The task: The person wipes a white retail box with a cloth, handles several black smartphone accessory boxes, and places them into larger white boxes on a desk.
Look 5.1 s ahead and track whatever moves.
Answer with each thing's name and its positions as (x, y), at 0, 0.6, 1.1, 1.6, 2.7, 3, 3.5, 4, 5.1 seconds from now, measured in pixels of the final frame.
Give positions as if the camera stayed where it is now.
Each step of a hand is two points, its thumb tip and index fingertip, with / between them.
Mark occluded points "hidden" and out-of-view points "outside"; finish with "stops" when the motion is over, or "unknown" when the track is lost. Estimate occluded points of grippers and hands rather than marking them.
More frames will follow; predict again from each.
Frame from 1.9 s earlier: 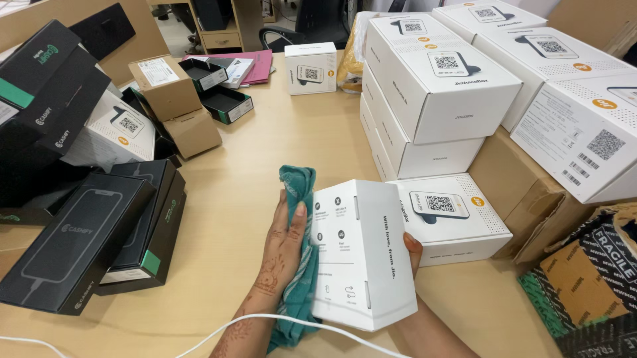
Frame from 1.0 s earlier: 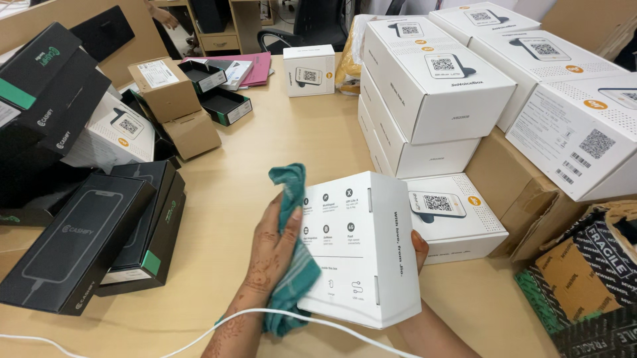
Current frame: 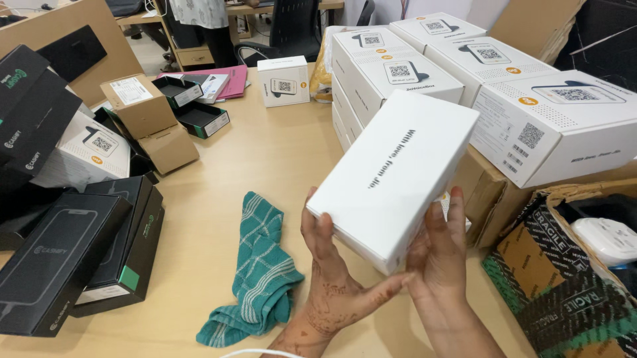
white JioVoiceBox box: (396, 177) (417, 200) (426, 191) (425, 189) stops
black and green Cashify box lid: (18, 85) (18, 85) (18, 85) (18, 85) (18, 85) (18, 85) (18, 85) (18, 85) (10, 110)
left hand: (404, 279)/(319, 211) (383, 206)/(356, 178) (401, 241)/(365, 198) (403, 244)/(363, 198) (381, 251)/(364, 200) (353, 237)/(348, 195) (213, 197)/(205, 176) (134, 169)/(98, 160) (73, 172)/(52, 126)
right hand: (433, 203)/(450, 186) (484, 206)/(486, 189) (439, 220)/(478, 197) (433, 223)/(485, 203) (396, 241)/(442, 213) (354, 268)/(390, 237) (244, 312)/(239, 264) (220, 310)/(221, 266) (221, 308)/(221, 267)

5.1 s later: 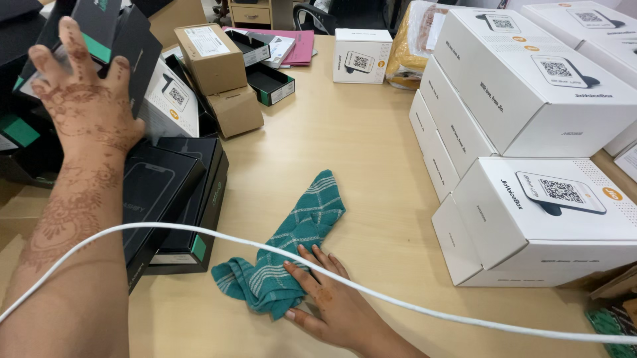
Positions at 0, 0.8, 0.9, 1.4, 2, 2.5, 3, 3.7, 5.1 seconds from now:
teal checked cloth: (291, 251) (261, 307) (261, 301) (264, 293) (265, 274) (265, 274) (265, 274) (268, 270) (340, 222)
white JioVoiceBox box: (171, 101) (171, 101) (171, 101) (171, 101) (157, 88) (147, 82) (304, 164) (403, 253) (393, 252)
black and green Cashify box lid: (90, 40) (355, 125) (363, 134) (390, 166) (415, 200) stops
shallow black insert tray: hidden (284, 180) (294, 185) (303, 196) (315, 213) stops
left hand: (128, 125)/(113, 68) (329, 198)/(348, 184) (339, 201)/(356, 190) (357, 243)/(362, 218) (165, 102)/(73, 79) (169, 99)/(131, 72) (307, 158)/(268, 93) (305, 331)/(306, 240) (379, 238)/(373, 196)
right hand: (288, 315)/(288, 265) (302, 336)/(279, 320) (299, 339)/(273, 319) (297, 327)/(283, 295) (297, 320)/(285, 280) (297, 325)/(281, 284) (340, 296)/(371, 260) (456, 277)/(444, 238) (381, 292)/(437, 234)

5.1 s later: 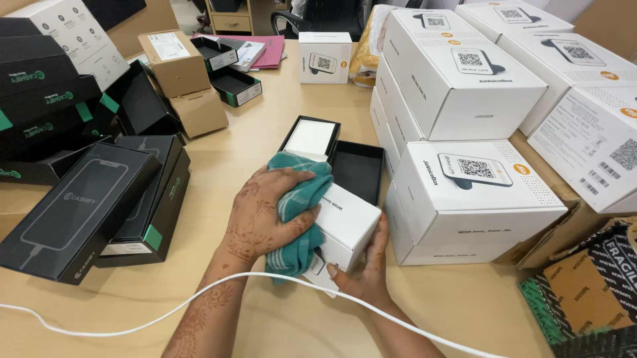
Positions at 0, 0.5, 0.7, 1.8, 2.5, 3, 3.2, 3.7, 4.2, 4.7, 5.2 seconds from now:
teal checked cloth: (299, 209) (339, 238) (282, 216) (315, 267) (241, 266) (238, 223) (228, 222) (261, 248) (251, 235) (188, 257) (188, 257)
white JioVoiceBox box: (338, 229) (295, 208) (324, 226) (358, 184) (298, 205) (343, 207) (342, 214) (336, 171) (523, 158) (533, 161) (531, 154)
left hand: (314, 211)/(310, 175) (337, 268)/(349, 219) (285, 215)/(278, 183) (304, 245)/(325, 212) (255, 233)/(275, 203) (230, 215)/(262, 184) (219, 217)/(247, 181) (259, 223)/(243, 178) (229, 195)/(200, 175) (437, 266)/(394, 140) (489, 232)/(431, 135)
right hand: (330, 266)/(380, 212) (316, 270)/(375, 210) (320, 265)/(367, 212) (408, 235)/(392, 198) (328, 250)/(361, 190) (362, 255)/(373, 201) (383, 250)/(367, 210) (393, 196)/(357, 166) (621, 207)/(568, 148) (597, 192)/(546, 173) (589, 236)/outside

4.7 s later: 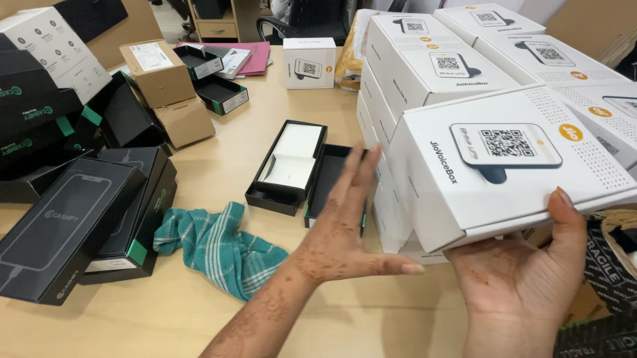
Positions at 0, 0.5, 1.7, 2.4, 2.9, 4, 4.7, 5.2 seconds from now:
white JioVoiceBox box: (503, 164) (502, 158) (491, 153) stops
black and green Cashify box lid: (330, 181) (330, 181) (330, 181) (330, 181) (330, 181) (250, 175) (287, 187) (321, 206)
black box base with white lining: (293, 157) (293, 157) (293, 157) (292, 162) (246, 164) (343, 201) (336, 215) (297, 209)
left hand: (411, 271)/(367, 148) (462, 235)/(404, 142) (283, 265)/(253, 220) (301, 212)/(288, 190) (254, 220)/(230, 206) (261, 226)/(244, 215) (318, 272)/(315, 238) (366, 315)/(369, 271)
right hand: (554, 196)/(514, 176) (555, 237)/(617, 233) (333, 274)/(373, 241) (318, 263)/(334, 228) (303, 264)/(316, 224) (365, 247)/(358, 214) (348, 246)/(345, 215) (344, 236)/(348, 213)

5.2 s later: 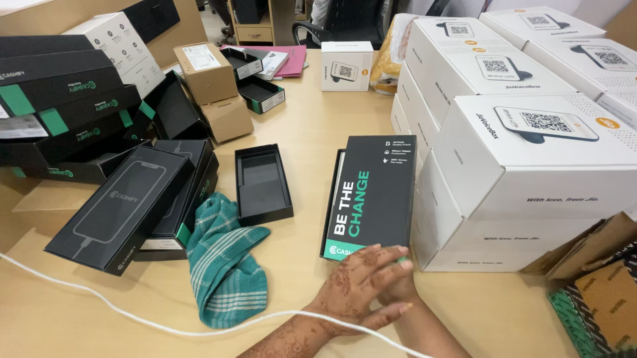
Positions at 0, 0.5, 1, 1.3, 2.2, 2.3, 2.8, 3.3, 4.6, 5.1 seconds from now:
black and green Cashify box lid: (370, 197) (354, 195) (348, 199) (367, 209) (370, 211) (374, 213) (360, 211) (469, 317) (493, 299) (499, 292)
black box base with white lining: (333, 204) (385, 222) (385, 206) (407, 219) (403, 218) (408, 218) hidden hidden hidden hidden
left hand: (407, 306)/(412, 264) (367, 254)/(322, 191) (358, 250)/(331, 198) (367, 264)/(346, 207) (373, 270)/(350, 210) (377, 273)/(351, 211) (334, 286)/(339, 223) (404, 357)/(456, 328) (478, 355)/(500, 324) (297, 221)/(292, 206)
right hand: (380, 232)/(383, 211) (373, 240)/(394, 205) (391, 232)/(386, 208) (400, 227)/(377, 217) (398, 225)/(370, 213) (400, 226)/(368, 215) (398, 273)/(381, 219) (544, 324)/(552, 304) (505, 351)/(531, 299) (340, 321)/(335, 257)

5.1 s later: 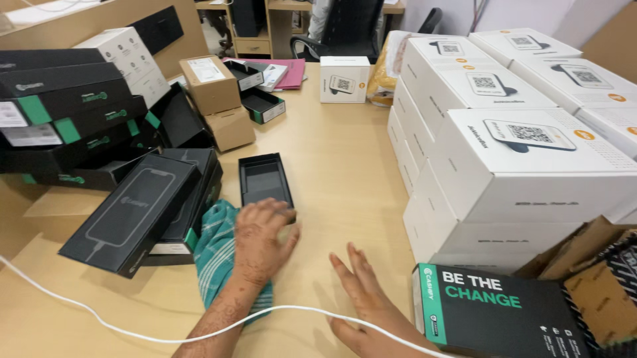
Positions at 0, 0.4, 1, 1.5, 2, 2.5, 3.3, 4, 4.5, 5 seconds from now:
black and green Cashify box lid: (65, 97) (65, 97) (70, 98) (92, 104) (254, 165) (349, 223) (363, 216) (369, 216) (344, 229) (369, 213)
black 'Big Impact' box base: (60, 78) (60, 78) (69, 77) (61, 84) (235, 141) (340, 207) (316, 213) (287, 241) stops
open black box half with green corner: (75, 174) (75, 174) (75, 174) (75, 174) (75, 174) (75, 174) (75, 174) (75, 174) (112, 156) (215, 169)
left hand: (297, 228)/(293, 212) (169, 168)/(139, 147) (37, 138)/(15, 105) (96, 141)/(81, 101) (242, 195)/(214, 180) (321, 283)/(305, 251) (286, 227)/(278, 207) (189, 168)/(178, 158) (120, 148)/(108, 154) (219, 180)/(218, 176)
right hand: (338, 325)/(334, 262) (292, 290)/(299, 245) (297, 282)/(300, 252) (290, 275)/(300, 234) (298, 251)/(310, 239) (349, 226)/(341, 225) (373, 221)/(360, 217) (401, 233)/(372, 216) (383, 238)/(357, 227) (413, 224)/(373, 189)

